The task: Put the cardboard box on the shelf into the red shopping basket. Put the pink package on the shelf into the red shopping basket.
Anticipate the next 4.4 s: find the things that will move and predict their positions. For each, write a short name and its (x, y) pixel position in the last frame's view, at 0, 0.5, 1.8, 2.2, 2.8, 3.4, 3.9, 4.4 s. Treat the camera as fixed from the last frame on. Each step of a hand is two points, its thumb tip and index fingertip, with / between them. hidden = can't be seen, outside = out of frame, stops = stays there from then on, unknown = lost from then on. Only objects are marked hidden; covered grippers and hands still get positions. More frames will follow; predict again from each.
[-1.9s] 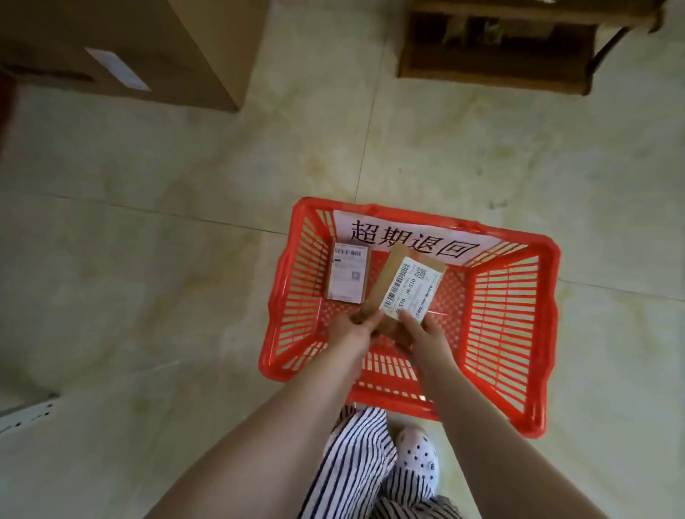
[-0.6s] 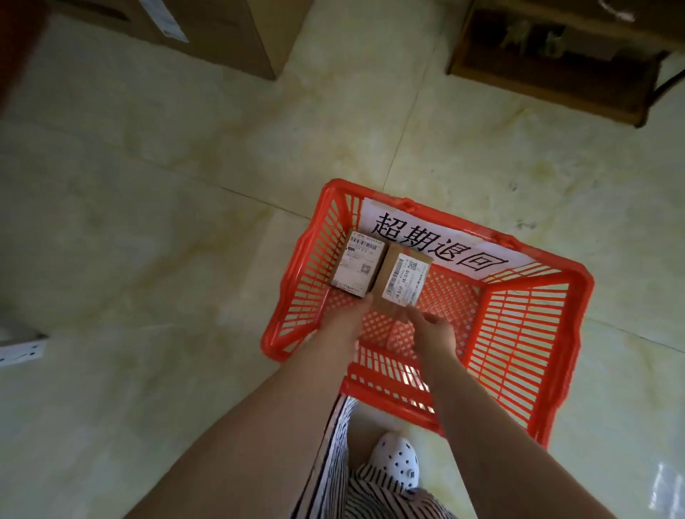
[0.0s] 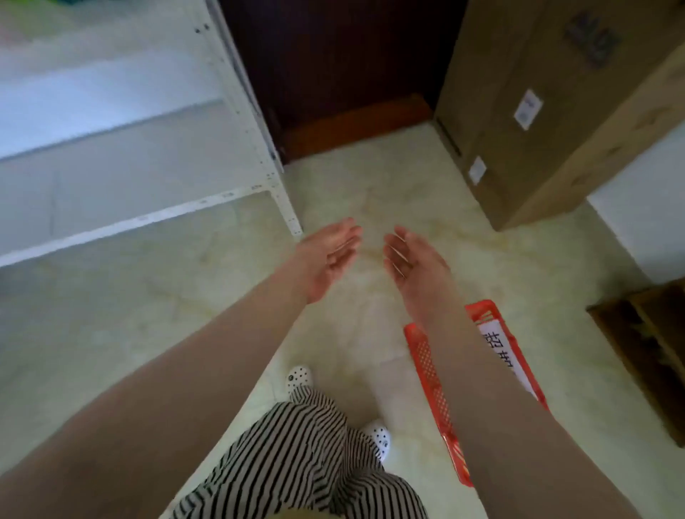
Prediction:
left hand: (351, 227)/(357, 223) outside outside outside outside outside outside outside
right hand: (404, 238)/(394, 232) outside outside outside outside outside outside outside

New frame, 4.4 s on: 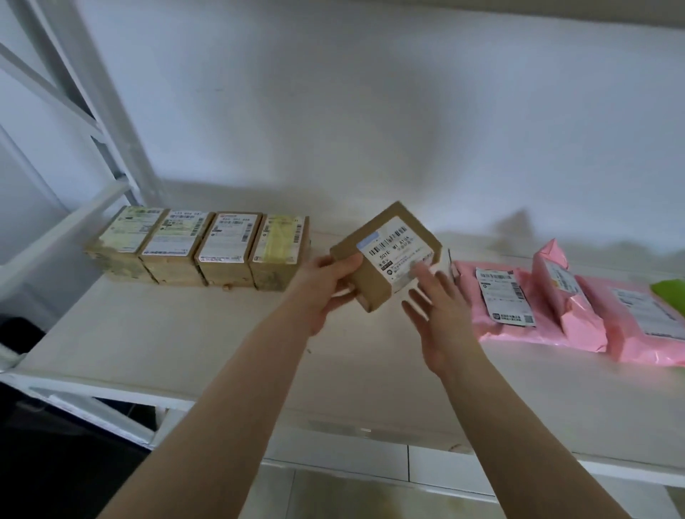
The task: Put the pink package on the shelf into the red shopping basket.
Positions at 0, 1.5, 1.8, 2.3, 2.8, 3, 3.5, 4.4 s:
cardboard box with orange tape: (386, 255) (332, 258) (333, 259) (321, 256) stops
flat pink package: (503, 301) (503, 301) (503, 301) (503, 301) (501, 300) (504, 302) (461, 273) (471, 268)
left hand: (362, 263)/(353, 260) (244, 236)/(214, 215) (247, 233)/(215, 215) (387, 224)/(369, 204) (497, 297)/(476, 308) (505, 310)/(499, 311) (454, 290)/(435, 283) (447, 294)/(429, 272)
right hand: (412, 268)/(426, 268) (339, 252)/(341, 251) (337, 250)/(359, 253) (422, 274)/(409, 294) (536, 323)/(527, 339) (528, 320)/(513, 327) (522, 294)/(508, 301) (498, 302)/(501, 283)

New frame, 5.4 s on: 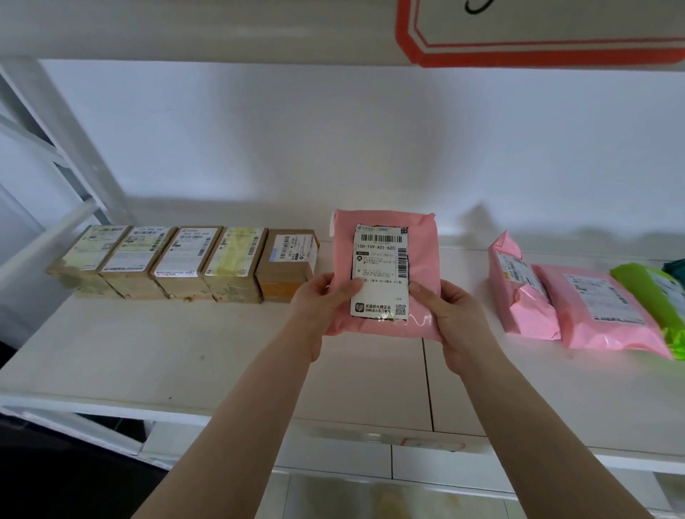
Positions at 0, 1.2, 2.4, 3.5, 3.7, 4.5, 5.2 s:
flat pink package: (385, 274) (349, 276) (354, 275) (354, 275) (354, 275) (354, 275) hidden
crumpled pink package with yellow-marked label: (521, 287) (521, 287) (505, 279) (472, 321) (474, 328) outside hidden
left hand: (362, 282)/(353, 279) (338, 305)/(333, 314) (503, 303)/(505, 309) (448, 292)/(443, 286) (455, 301)/(447, 293) outside/(563, 500) unknown
right hand: (408, 289)/(408, 282) (372, 289)/(379, 288) (531, 303)/(507, 316) (541, 318)/(528, 307) (545, 327)/(531, 316) outside unknown

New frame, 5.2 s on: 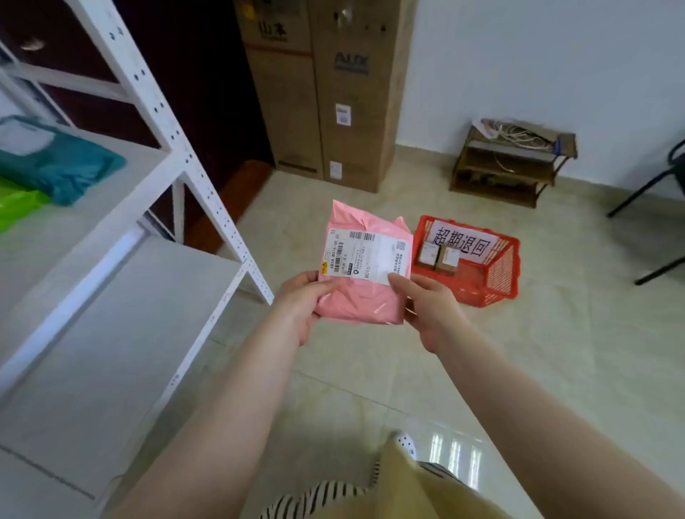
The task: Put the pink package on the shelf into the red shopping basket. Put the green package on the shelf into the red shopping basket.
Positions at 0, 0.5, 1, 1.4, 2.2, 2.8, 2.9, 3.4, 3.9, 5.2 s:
crumpled pink package with yellow-marked label: (365, 263) (498, 216) (550, 166) (526, 194) (475, 268) (475, 272) (476, 271) (476, 274) (476, 274) hidden
left hand: (343, 285)/(339, 276) (481, 227)/(480, 222) (535, 173)/(533, 170) (516, 196)/(507, 206) (474, 271)/(466, 283) (472, 279)/(469, 286) (473, 279)/(471, 284) (478, 271)/(470, 287) (484, 209)/(485, 215) outside
right hand: (389, 281)/(388, 278) (514, 234)/(511, 238) (563, 181)/(553, 187) (535, 209)/(532, 211) (481, 281)/(481, 280) (478, 280)/(478, 287) (477, 279)/(476, 288) (481, 276)/(478, 284) (497, 218)/(493, 219) (36, 284)/(50, 299)

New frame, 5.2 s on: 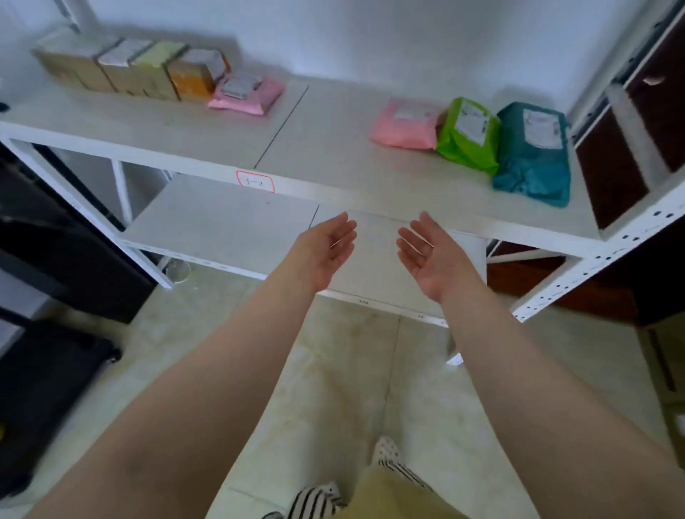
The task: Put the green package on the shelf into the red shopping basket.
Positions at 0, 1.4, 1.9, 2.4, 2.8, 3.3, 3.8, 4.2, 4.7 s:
smooth pink package: (407, 124) (382, 107) (317, 75) (294, 58) (292, 63) (296, 64) (297, 65) (304, 79) (302, 102)
left hand: (349, 219)/(352, 220) (360, 108)/(365, 120) (297, 74)/(301, 91) (265, 65)/(270, 66) (263, 71)/(269, 69) (263, 74)/(268, 67) (263, 62)/(266, 58) (271, 80)/(274, 76) (271, 97)/(273, 110)
right hand: (414, 213)/(405, 224) (388, 139)/(390, 136) (312, 108)/(314, 106) (294, 67)/(309, 66) (293, 74)/(300, 63) (293, 77)/(303, 63) (297, 72)/(306, 67) (302, 77)/(318, 79) (303, 98)/(314, 100)

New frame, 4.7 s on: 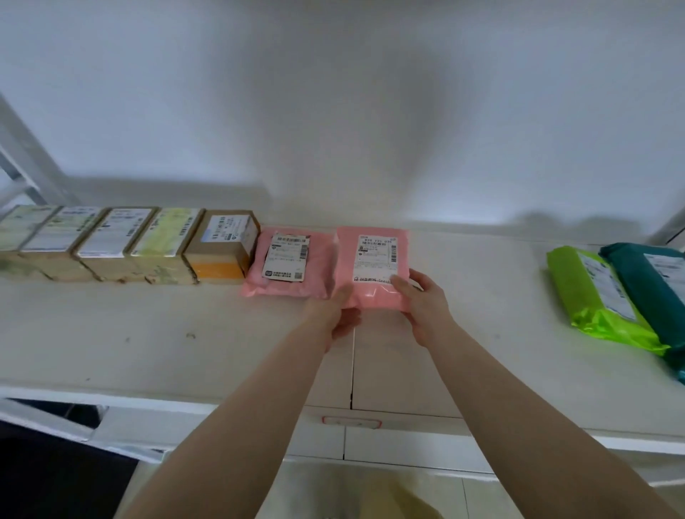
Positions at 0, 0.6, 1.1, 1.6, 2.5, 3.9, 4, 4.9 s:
smooth pink package: (371, 266) (367, 271) (357, 268) stops
lime green package: (599, 295) (599, 295) (599, 295) (617, 297) (566, 280) (479, 255) (476, 255) (449, 273)
left hand: (350, 284)/(354, 300) (353, 287)/(359, 316) (515, 288)/(499, 309) (615, 290)/(560, 304) (547, 292)/(522, 290) (450, 276)/(438, 267) (447, 274)/(434, 266) (425, 266)/(413, 262)
right hand: (391, 279)/(398, 272) (406, 275)/(413, 278) (565, 304)/(553, 324) (641, 318)/(620, 331) (611, 291)/(594, 301) (504, 276)/(491, 263) (500, 275)/(489, 263) (472, 276)/(479, 264)

